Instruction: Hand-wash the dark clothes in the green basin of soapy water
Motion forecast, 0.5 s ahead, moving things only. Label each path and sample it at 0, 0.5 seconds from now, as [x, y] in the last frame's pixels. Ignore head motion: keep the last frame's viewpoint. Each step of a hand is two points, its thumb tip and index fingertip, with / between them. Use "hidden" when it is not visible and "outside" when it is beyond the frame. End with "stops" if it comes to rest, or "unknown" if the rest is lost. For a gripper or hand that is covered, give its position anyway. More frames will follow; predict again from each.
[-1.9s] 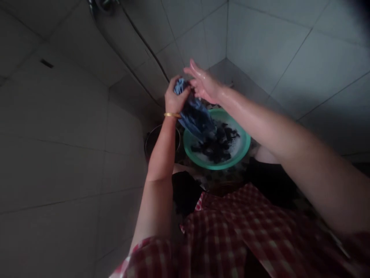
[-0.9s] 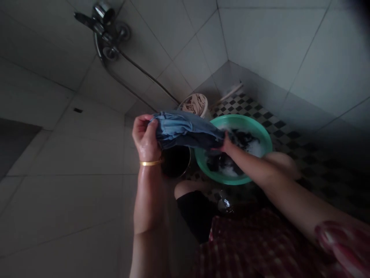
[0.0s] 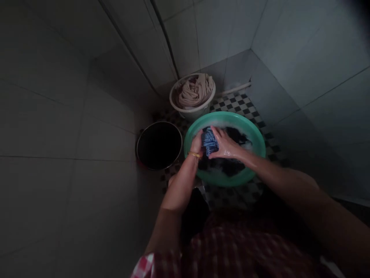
blue garment: [210, 142] [224, 151]
right hand: [208, 157]/[207, 127] [214, 143]/[214, 135]

